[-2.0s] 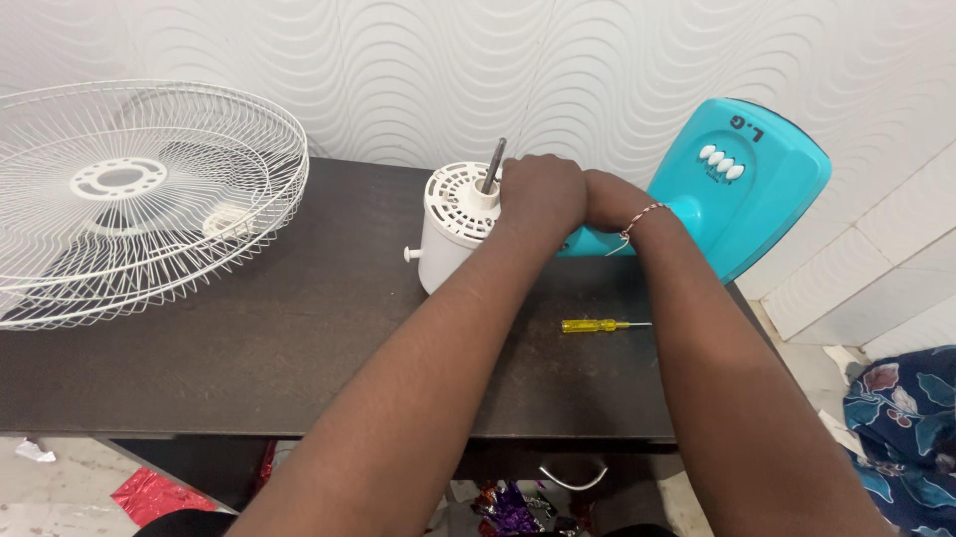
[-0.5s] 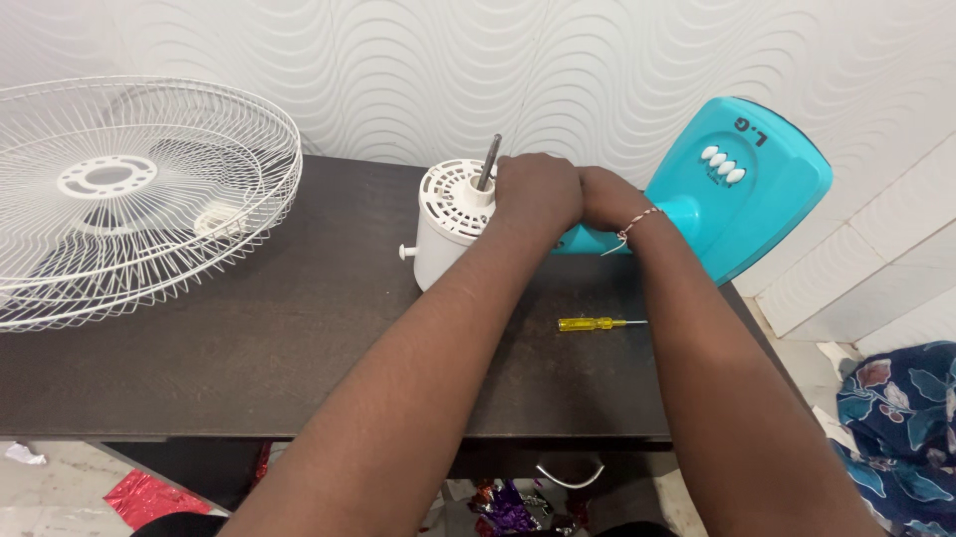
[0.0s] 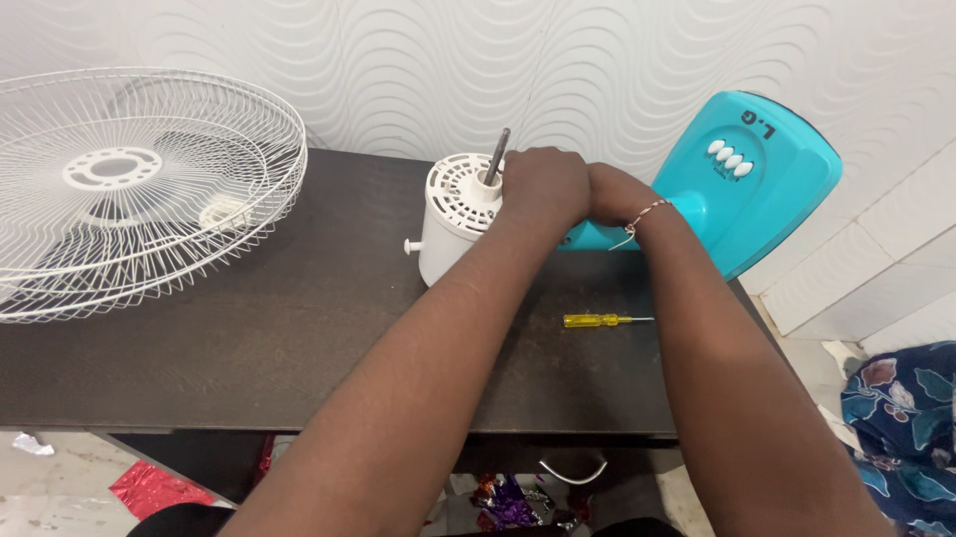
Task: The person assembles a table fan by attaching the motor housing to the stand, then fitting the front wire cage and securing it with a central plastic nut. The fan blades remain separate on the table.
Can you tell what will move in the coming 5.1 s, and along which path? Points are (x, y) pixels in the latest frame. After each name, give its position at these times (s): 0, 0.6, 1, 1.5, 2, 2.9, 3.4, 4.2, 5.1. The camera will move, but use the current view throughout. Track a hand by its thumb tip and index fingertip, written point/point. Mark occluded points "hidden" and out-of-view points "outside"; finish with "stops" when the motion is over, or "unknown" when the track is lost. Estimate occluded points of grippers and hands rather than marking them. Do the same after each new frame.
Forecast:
teal fan stand with white motor housing: (600, 234) (600, 235) (601, 233) (599, 234) (602, 237) (602, 237) (605, 235) (598, 225) (670, 263)
left hand: (568, 188)/(566, 185) (571, 186)/(568, 184) (572, 185)/(567, 184) (571, 187)/(569, 181) (572, 190)/(569, 185) (573, 194)/(568, 189) (569, 202)/(566, 200) (522, 218)/(463, 137) (481, 343)/(488, 281)
right hand: (571, 205)/(570, 196) (565, 193)/(565, 172) (573, 201)/(569, 194) (567, 196)/(569, 179) (576, 201)/(571, 195) (572, 206)/(568, 197) (579, 194)/(573, 185) (569, 249)/(554, 204) (564, 286)/(565, 246)

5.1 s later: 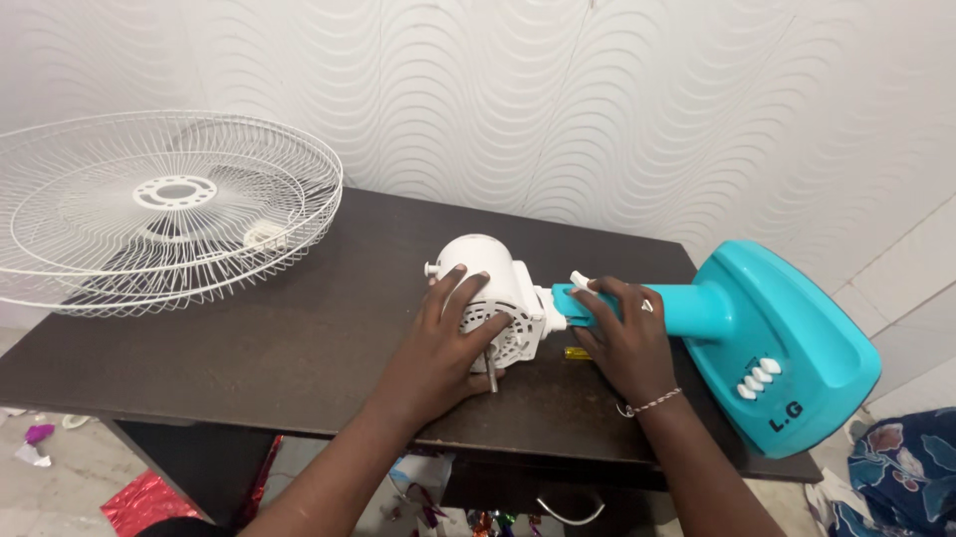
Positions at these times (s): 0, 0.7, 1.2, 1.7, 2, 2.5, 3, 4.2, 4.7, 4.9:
teal fan stand with white motor housing: (672, 310) (659, 313) (644, 305) (652, 307) (675, 311) (650, 305) (679, 304) (672, 308) (654, 305) (651, 304)
yellow screwdriver: (578, 354) (578, 354) (578, 354) (585, 343) (608, 305) (577, 315) (607, 285) (590, 302) (580, 320) (572, 321)
left hand: (496, 377)/(506, 319) (574, 252)/(559, 244) (584, 272)/(562, 273) (593, 276)/(562, 283) (594, 278)/(562, 282) (587, 283)/(566, 285) (568, 285)/(564, 285) (563, 288)/(573, 279) (573, 292)/(567, 277) (568, 299)/(571, 281)
right hand: (574, 328)/(577, 290) (573, 336)/(585, 292) (590, 354)/(587, 338) (588, 361)/(589, 340) (605, 311)/(611, 283) (574, 325)/(577, 292) (604, 298)/(595, 263) (592, 304)/(597, 282) (576, 316)/(589, 296) (570, 318)/(596, 285)

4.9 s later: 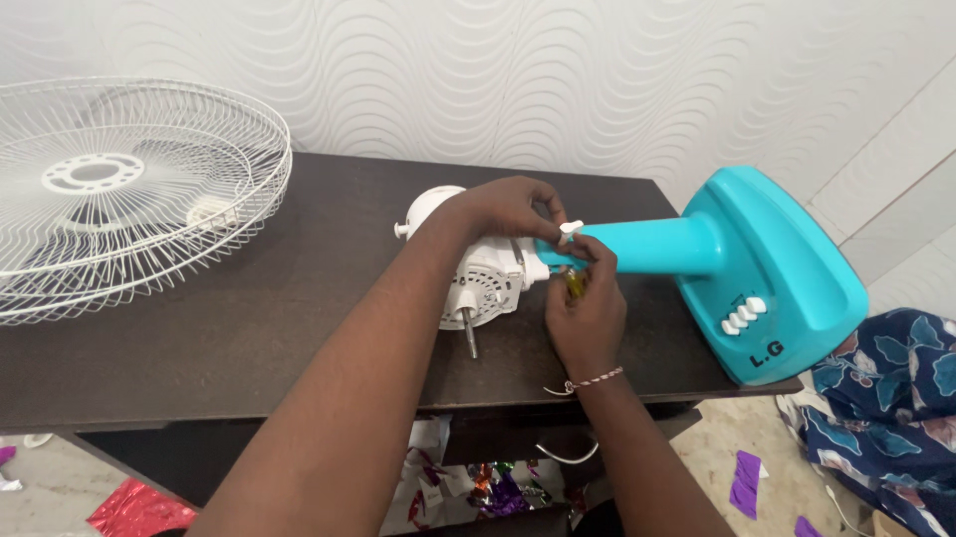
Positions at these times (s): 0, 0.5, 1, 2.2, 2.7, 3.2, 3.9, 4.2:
yellow screwdriver: (574, 283) (581, 289) (573, 295) (581, 291) (571, 301) (593, 294) (586, 293) (584, 302)
left hand: (553, 249)/(553, 229) (551, 236)/(555, 217) (548, 234)/(555, 220) (549, 243)/(557, 217) (546, 227)/(559, 208) (541, 234)/(555, 220) (552, 241)/(559, 218) (548, 241)/(556, 223)
right hand: (558, 270)/(584, 233) (570, 270)/(585, 238) (566, 275)/(587, 227) (570, 274)/(612, 218) (553, 283)/(581, 231) (579, 270)/(605, 226) (571, 273)/(600, 233) (566, 274)/(590, 242)

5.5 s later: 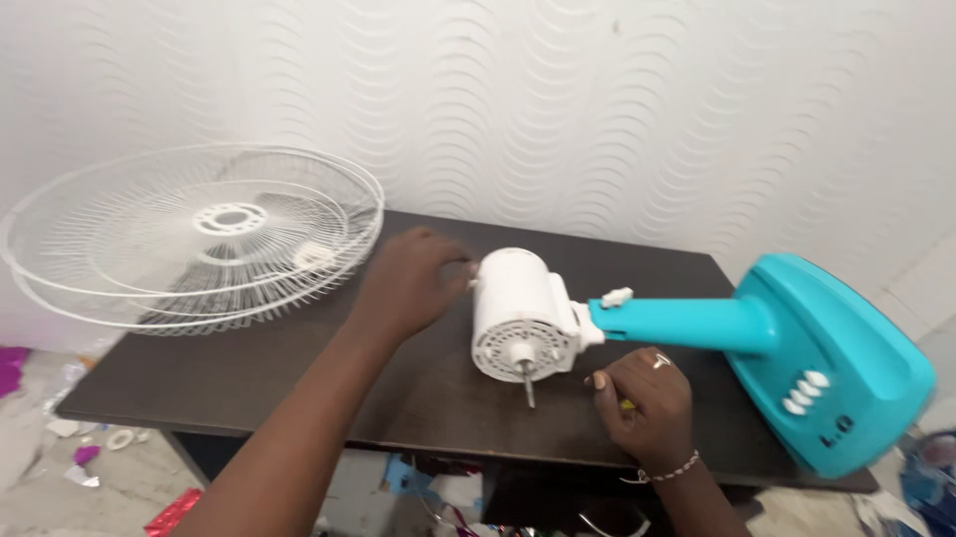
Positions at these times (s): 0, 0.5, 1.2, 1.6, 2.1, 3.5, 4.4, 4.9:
teal fan stand with white motor housing: (675, 321) (673, 334) (664, 335) (678, 343) (687, 338) (705, 303) (691, 303) (680, 322)
yellow screwdriver: (626, 406) (656, 425) stops
white wire fan guard with perforated hub: (229, 221) (240, 234) (220, 228) (230, 214) (299, 158) (458, 151) (492, 170) (503, 195)
left hand: (473, 269)/(467, 260) (285, 293)/(269, 253) (286, 305)/(275, 304) (263, 242)/(258, 247) (323, 223)/(326, 195) (468, 237)/(478, 197) (481, 233)/(502, 191) (485, 238)/(499, 202)
right hand: (598, 371)/(600, 383) (464, 322)/(482, 334) (468, 324)/(475, 320) (569, 402)/(533, 355) (535, 402)/(515, 378) (545, 251)/(565, 219) (786, 386)/(909, 373) (828, 269)/(877, 258)

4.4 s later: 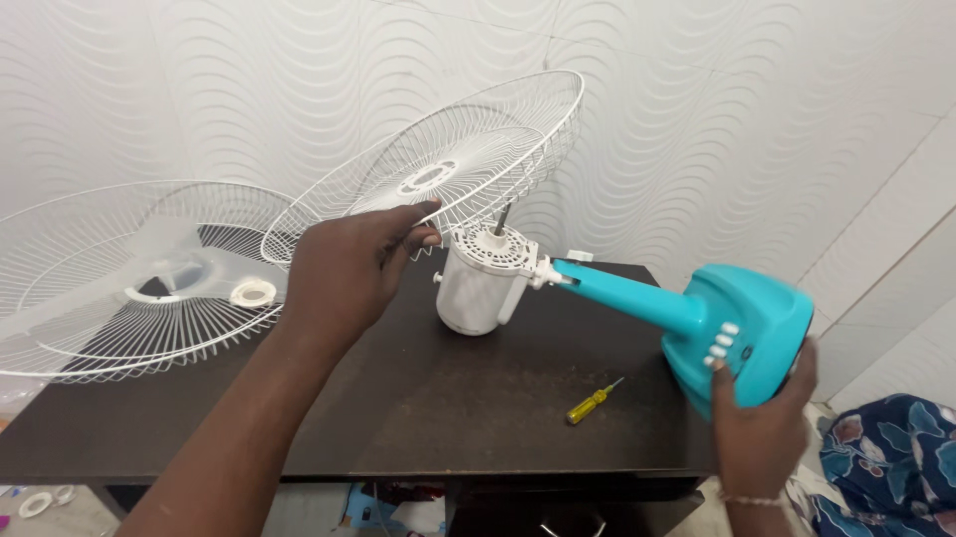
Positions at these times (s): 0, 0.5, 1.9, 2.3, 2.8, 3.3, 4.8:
teal fan stand with white motor housing: (627, 295) (621, 315) (594, 310) stops
white wire fan guard with perforated hub: (427, 178) (440, 200) (546, 200) (522, 243) (509, 247) (500, 248) (489, 248)
left hand: (422, 236)/(439, 197) (427, 241)/(437, 207) (519, 196)/(540, 169) (494, 268)/(508, 251) (390, 162)/(362, 147) (346, 202)/(344, 169) (331, 179)/(334, 172)
right hand: (715, 365)/(812, 344) (742, 258)/(783, 246) (768, 133)/(636, 144) (692, 232)/(616, 223) (695, 275)/(633, 261) (668, 276)/(614, 270) (649, 249)/(626, 268)

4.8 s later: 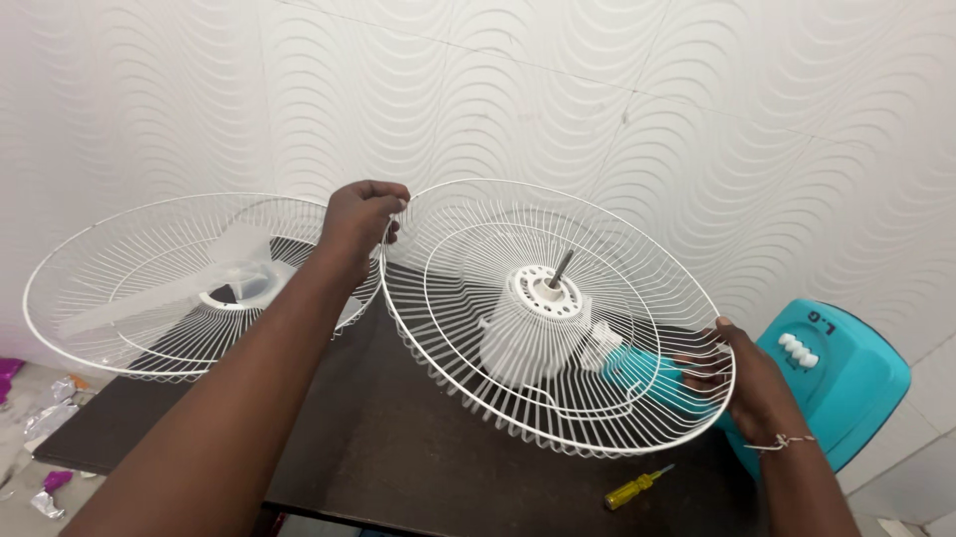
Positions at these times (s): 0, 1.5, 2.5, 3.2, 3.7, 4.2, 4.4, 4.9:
round white plastic nut: (309, 322) (309, 322) (309, 322) (331, 300) (387, 185) (577, 230) (597, 247) (595, 264)
left hand: (400, 208)/(405, 200) (508, 272)/(503, 247) (339, 222)/(341, 219) (329, 306)/(322, 291) (365, 161)/(376, 165) (552, 193)/(549, 185) (580, 228)/(573, 217) (581, 247)/(564, 236)
right hand: (725, 320)/(695, 335) (589, 294)/(607, 261) (550, 323)/(553, 291) (553, 314)/(555, 284) (553, 312)/(553, 282) (555, 312)/(554, 282) stops

